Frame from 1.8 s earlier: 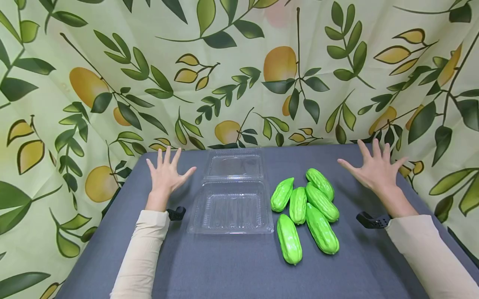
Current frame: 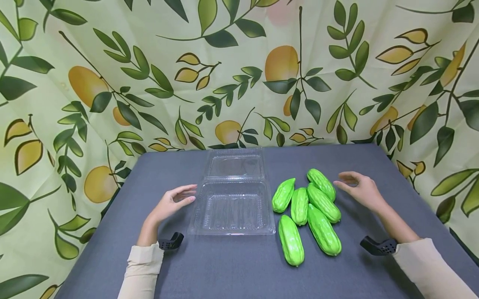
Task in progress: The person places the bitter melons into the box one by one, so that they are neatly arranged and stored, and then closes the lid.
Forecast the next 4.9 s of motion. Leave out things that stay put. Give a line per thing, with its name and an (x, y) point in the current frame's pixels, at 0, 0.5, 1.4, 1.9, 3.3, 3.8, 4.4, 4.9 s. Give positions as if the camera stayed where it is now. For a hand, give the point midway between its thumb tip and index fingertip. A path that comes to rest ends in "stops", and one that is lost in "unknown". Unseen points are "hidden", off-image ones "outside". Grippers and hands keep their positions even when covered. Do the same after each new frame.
small green bitter melon: (321, 184) (321, 184) (320, 184) (322, 181) (309, 180) (298, 183) (283, 188) (273, 190)
left hand: (195, 194) (194, 202) (199, 205) (201, 205) stops
right hand: (342, 180) (333, 183) (328, 183) (331, 179) (319, 177) (308, 182) (291, 188) (280, 191)

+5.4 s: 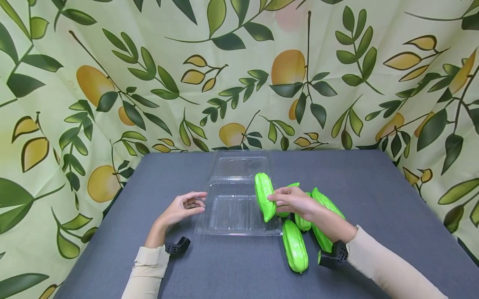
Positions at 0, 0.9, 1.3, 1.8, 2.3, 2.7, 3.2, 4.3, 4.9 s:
small green bitter melon: (265, 197) (241, 203) (234, 205) (227, 205) (222, 206) (221, 209) stops
right hand: (271, 199) (246, 207) (239, 208) (231, 209) (224, 210) (222, 214) (222, 215) (242, 202) (257, 199)

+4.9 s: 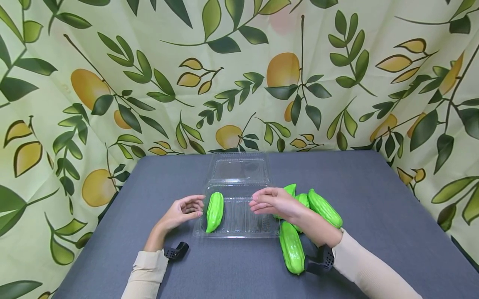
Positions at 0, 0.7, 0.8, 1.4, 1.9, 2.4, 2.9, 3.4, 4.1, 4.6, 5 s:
right hand: (254, 201) (280, 199) (286, 197) (311, 193) (328, 190) (335, 192) (339, 197) (339, 203) (337, 211) stops

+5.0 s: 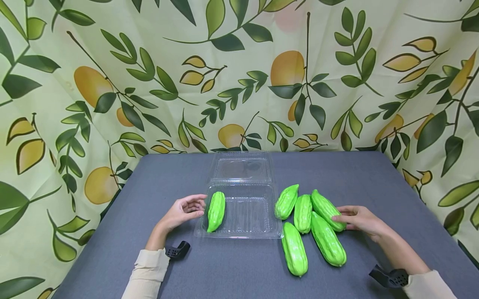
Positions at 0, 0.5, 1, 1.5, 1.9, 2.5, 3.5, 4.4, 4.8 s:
green bitter melon: (329, 210) (330, 206) (330, 198) (328, 193) (324, 193) (314, 192) (300, 191) (287, 194) (283, 195)
right hand: (339, 215) (341, 210) (340, 202) (342, 196) (339, 194) (333, 192) (319, 188) (306, 189) (300, 189)

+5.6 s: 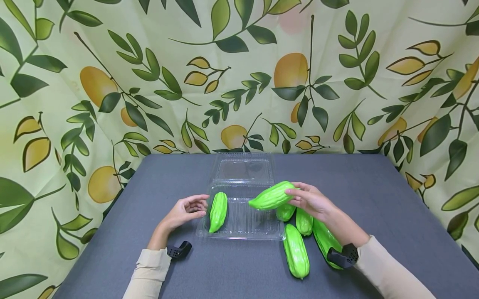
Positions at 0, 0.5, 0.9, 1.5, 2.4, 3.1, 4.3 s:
green bitter melon: (272, 197) (267, 198) (262, 202) (255, 204) (245, 208) (241, 211) (236, 212)
right hand: (288, 189) (282, 191) (277, 192) (268, 193) (256, 196) (250, 197) (241, 200)

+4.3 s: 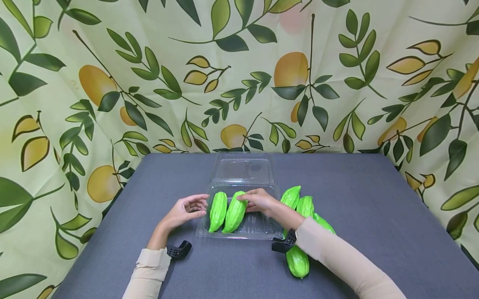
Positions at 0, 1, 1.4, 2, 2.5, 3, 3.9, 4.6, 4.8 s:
right hand: (241, 200) (239, 202) (244, 202) (251, 200) (257, 197) (268, 199) (291, 202) (308, 203) (312, 204)

